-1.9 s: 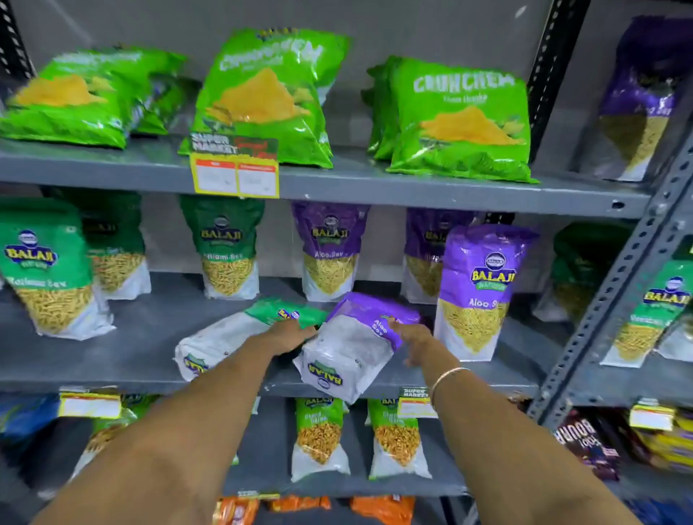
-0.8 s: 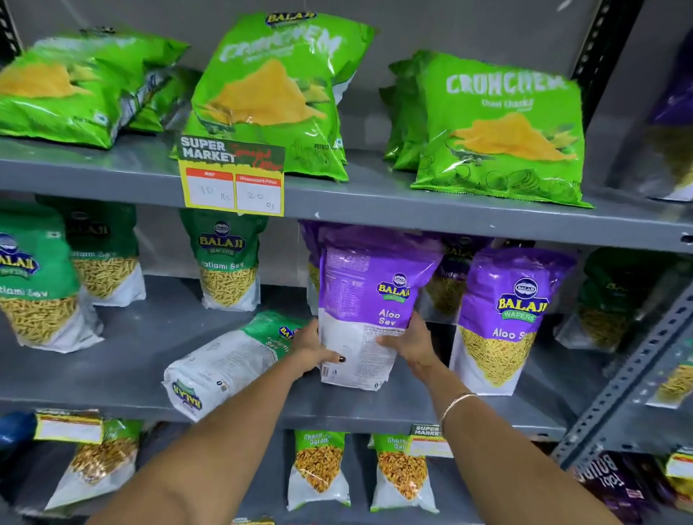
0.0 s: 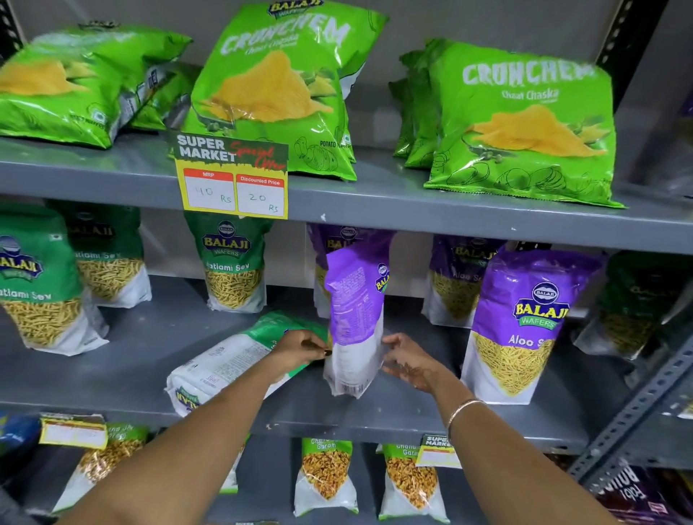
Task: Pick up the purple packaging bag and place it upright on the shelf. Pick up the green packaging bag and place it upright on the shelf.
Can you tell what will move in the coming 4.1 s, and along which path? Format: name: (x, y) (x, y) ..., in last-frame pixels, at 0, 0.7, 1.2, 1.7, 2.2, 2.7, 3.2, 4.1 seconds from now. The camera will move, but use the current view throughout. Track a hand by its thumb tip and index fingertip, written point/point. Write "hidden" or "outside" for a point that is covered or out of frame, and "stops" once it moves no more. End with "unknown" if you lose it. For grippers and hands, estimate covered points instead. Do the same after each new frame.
purple Aloo Sev bag: (355, 316) (369, 309) (365, 306) (369, 311) stops
green Ratlami Sev bag: (238, 362) (238, 362) (238, 362) (238, 362) (233, 373) (213, 360) (206, 294) (201, 298)
left hand: (322, 359)/(326, 344) (340, 354)/(330, 324) (344, 350)/(326, 328) (319, 347)/(305, 328) (212, 350)/(206, 369) (184, 382)/(180, 376) (177, 347)/(177, 308) (173, 344)/(178, 329)
right hand: (379, 359)/(379, 345) (380, 362)/(387, 335) (378, 358)/(378, 332) (393, 390)/(413, 400) (252, 358)/(257, 374) (215, 381)/(233, 371) (207, 339)/(233, 311) (202, 362)/(210, 325)

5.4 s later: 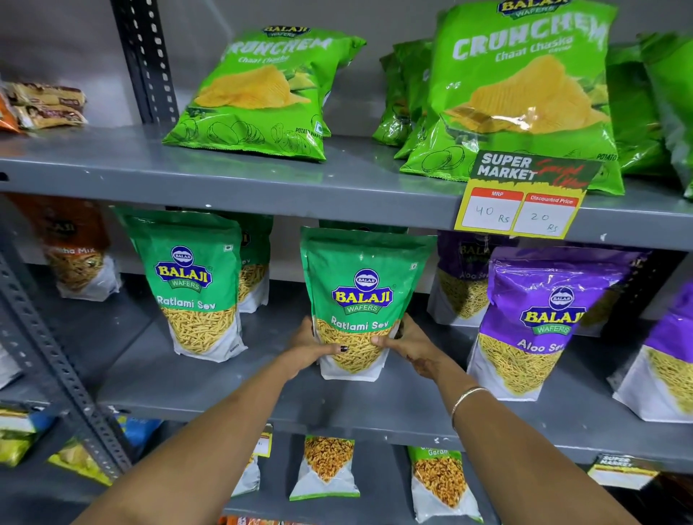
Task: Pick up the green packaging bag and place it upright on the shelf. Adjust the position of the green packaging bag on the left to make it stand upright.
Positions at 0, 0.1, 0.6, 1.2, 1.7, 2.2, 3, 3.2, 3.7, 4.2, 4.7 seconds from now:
green Ratlami Sev bag: (360, 303) (359, 303) (361, 302) (361, 302) (361, 302) (361, 302) (361, 302) (360, 302) (356, 326) (355, 334) (347, 340)
green Ratlami Sev bag: (191, 285) (191, 285) (191, 285) (197, 286) (183, 317) (191, 318) (165, 318) stops
left hand: (341, 349)/(322, 323) (341, 349)/(322, 324) (209, 330)/(203, 334) (185, 333)/(177, 318) (163, 369)/(153, 352) (156, 390)/(143, 366) (328, 357)/(306, 332) (336, 359)/(321, 343) (325, 393)/(310, 362) (325, 401)/(311, 369) (317, 415)/(296, 383)
right hand: (370, 343)/(379, 316) (370, 343)/(377, 319) (313, 379)/(327, 388) (196, 335)/(220, 316) (174, 371)/(209, 345) (178, 372)/(226, 344) (369, 352)/(399, 329) (371, 357)/(375, 331) (362, 379)/(379, 350) (360, 390)/(382, 358) (367, 391)/(401, 360)

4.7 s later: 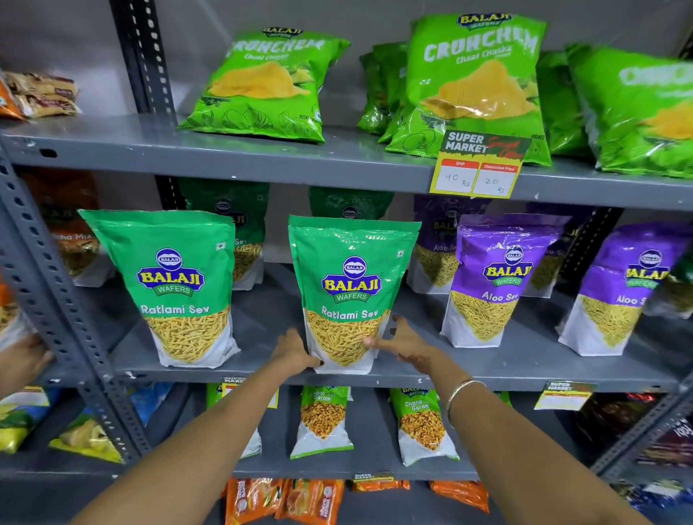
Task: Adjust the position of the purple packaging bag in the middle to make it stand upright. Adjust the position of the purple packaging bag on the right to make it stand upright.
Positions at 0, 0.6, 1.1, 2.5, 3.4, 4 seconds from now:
purple Aloo Sev bag: (495, 278) (495, 278) (492, 284) (505, 298) stops
purple Aloo Sev bag: (620, 290) (620, 290) (620, 290) (620, 290) (620, 295) (641, 306)
left hand: (319, 364)/(298, 342) (463, 339)/(431, 318) (475, 342)/(449, 321) (541, 381)/(533, 387) (606, 345)/(574, 331) (626, 356)/(591, 341)
right hand: (362, 339)/(388, 317) (500, 339)/(509, 320) (502, 336)/(495, 315) (585, 345)/(600, 330) (635, 336)/(622, 315) (654, 346)/(638, 326)

